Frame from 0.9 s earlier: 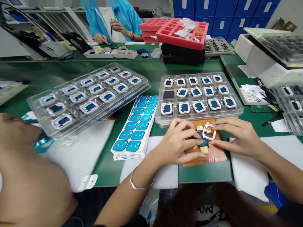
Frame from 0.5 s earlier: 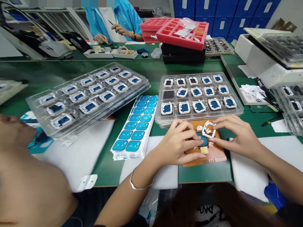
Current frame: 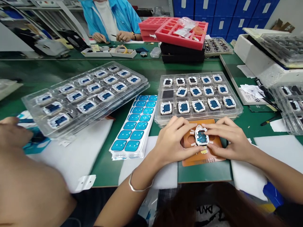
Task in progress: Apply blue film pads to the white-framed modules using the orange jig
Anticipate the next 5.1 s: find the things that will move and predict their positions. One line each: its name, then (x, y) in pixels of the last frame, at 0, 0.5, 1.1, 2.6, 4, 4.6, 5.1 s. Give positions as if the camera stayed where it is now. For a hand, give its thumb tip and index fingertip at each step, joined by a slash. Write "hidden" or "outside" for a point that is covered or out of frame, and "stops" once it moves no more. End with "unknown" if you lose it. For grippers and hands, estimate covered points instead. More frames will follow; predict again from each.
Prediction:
white-framed square module: (202, 136) (202, 137) (201, 137) (168, 93) stops
left hand: (206, 149)/(198, 126) (204, 148)/(198, 130) (206, 149)/(200, 131) (208, 155)/(205, 145) (206, 150)/(204, 142) (140, 144)/(133, 141) (138, 146)/(129, 142)
right hand: (209, 143)/(204, 135) (209, 144)/(204, 137) (207, 146)/(204, 138) (215, 114)/(219, 121) (196, 104)/(197, 107) (203, 97)/(203, 99) (206, 87)/(207, 91)

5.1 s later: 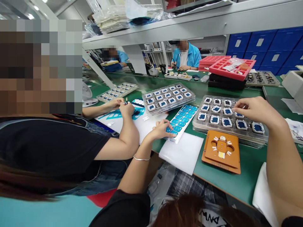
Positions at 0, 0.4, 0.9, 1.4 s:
blue film pad: (173, 133) (171, 132) (223, 144) (223, 146)
left hand: (175, 136)/(171, 131) (173, 134)/(171, 130) (222, 147)/(222, 148) (223, 163)/(223, 153)
right hand: (235, 109)/(236, 112) (239, 107)/(240, 110) stops

